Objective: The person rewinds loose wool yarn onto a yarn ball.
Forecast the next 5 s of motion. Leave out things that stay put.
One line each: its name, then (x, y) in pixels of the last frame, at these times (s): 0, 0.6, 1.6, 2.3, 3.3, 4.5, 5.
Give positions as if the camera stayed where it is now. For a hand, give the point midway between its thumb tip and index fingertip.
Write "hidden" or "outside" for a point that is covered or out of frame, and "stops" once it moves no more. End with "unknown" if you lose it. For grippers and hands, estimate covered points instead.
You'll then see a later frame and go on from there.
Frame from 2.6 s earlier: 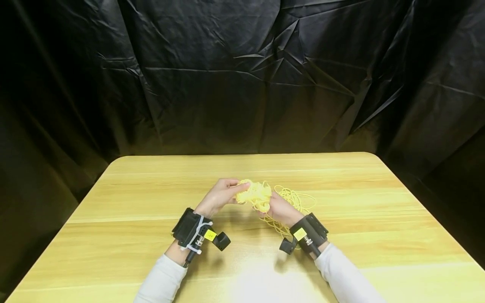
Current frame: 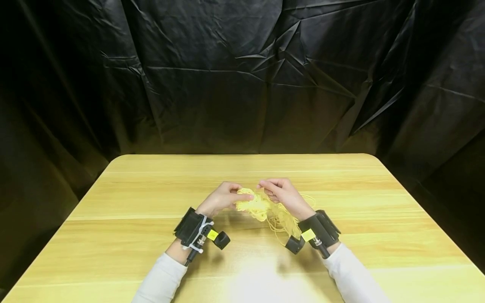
yellow yarn ball: (253, 203) (253, 189) (256, 206) (252, 203) (253, 189) (251, 198) (253, 188)
loose yellow yarn: (283, 216) (289, 208) (285, 218) (283, 217) (288, 206) (282, 217) (288, 209)
left hand: (244, 198) (240, 187) (249, 199) (245, 198) (238, 183) (243, 192) (240, 184)
right hand: (253, 186) (239, 220) (253, 200) (253, 185) (239, 224) (256, 184) (239, 213)

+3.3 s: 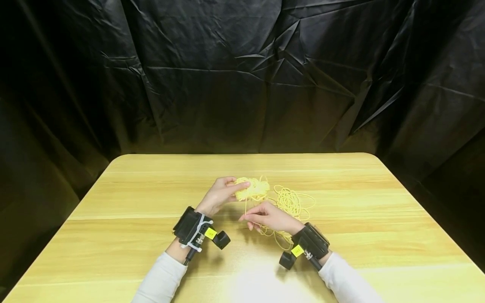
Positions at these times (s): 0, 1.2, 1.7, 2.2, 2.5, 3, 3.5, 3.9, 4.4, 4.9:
yellow yarn ball: (252, 189) (251, 197) (253, 188) (255, 194) (256, 199) (256, 205) (250, 196) (252, 185) (252, 185) (255, 197)
loose yellow yarn: (288, 205) (282, 216) (287, 208) (287, 206) (287, 210) (283, 221) (282, 219) (286, 209) (286, 207) (281, 218)
left hand: (238, 182) (243, 191) (239, 184) (246, 188) (247, 192) (247, 197) (244, 192) (241, 181) (242, 182) (247, 191)
right hand: (239, 223) (256, 183) (238, 212) (242, 210) (253, 203) (256, 186) (250, 187) (239, 215) (245, 215) (261, 184)

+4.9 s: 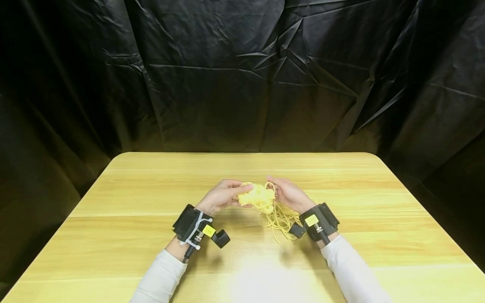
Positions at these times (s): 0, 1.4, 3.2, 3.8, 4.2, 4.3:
yellow yarn ball: (257, 196) (249, 181) (252, 196) (245, 190) (245, 181) (245, 181)
loose yellow yarn: (282, 217) (288, 204) (278, 222) (280, 220) (283, 216) (283, 216)
left hand: (248, 189) (237, 177) (244, 188) (240, 185) (234, 177) (234, 176)
right hand: (263, 183) (238, 223) (248, 186) (247, 181) (239, 196) (237, 198)

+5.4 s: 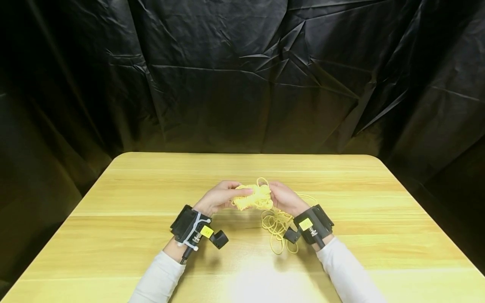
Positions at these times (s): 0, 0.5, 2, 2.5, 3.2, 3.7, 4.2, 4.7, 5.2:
yellow yarn ball: (253, 197) (249, 198) (245, 184) (249, 187) (255, 192) (257, 188) (250, 179) (247, 177) (248, 175)
loose yellow yarn: (280, 223) (280, 220) (282, 217) (281, 216) (281, 218) (288, 208) stops
left hand: (247, 193) (243, 194) (239, 179) (242, 182) (246, 187) (248, 184) (241, 176) (237, 174) (239, 171)
right hand: (254, 187) (250, 183) (254, 187) (259, 187) (258, 191) (255, 200) (233, 197) (230, 208) (238, 207)

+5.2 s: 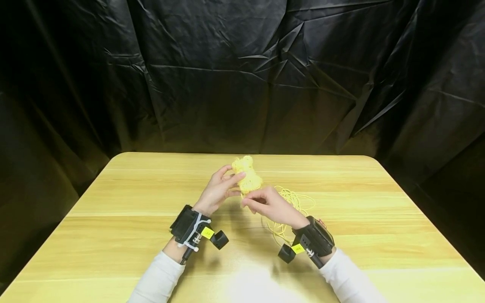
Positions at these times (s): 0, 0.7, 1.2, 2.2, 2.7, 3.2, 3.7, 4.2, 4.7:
yellow yarn ball: (246, 175) (245, 178) (241, 177) (253, 193) (244, 176) (243, 177) (253, 196) (251, 184) (243, 174)
left hand: (238, 171) (239, 172) (234, 172) (246, 186) (235, 172) (234, 175) (246, 189) (242, 180) (232, 171)
right hand: (237, 207) (235, 213) (232, 204) (257, 172) (239, 199) (242, 193) (256, 165) (253, 188) (237, 203)

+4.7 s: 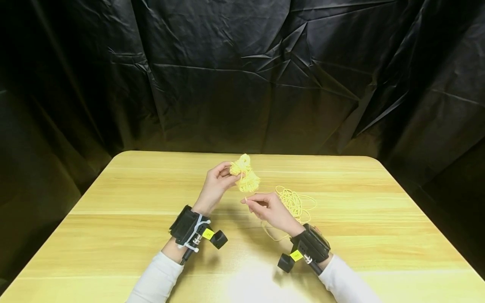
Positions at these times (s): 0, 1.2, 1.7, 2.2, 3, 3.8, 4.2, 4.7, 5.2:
yellow yarn ball: (246, 173) (247, 192) (254, 212) (255, 186) (250, 188) (257, 203) (250, 185) (246, 180) (252, 191)
left hand: (235, 171) (239, 188) (248, 206) (246, 182) (242, 182) (250, 195) (239, 179) (235, 173) (243, 183)
right hand: (239, 202) (287, 150) (272, 160) (253, 196) (252, 191) (253, 184) (250, 200) (241, 207) (247, 186)

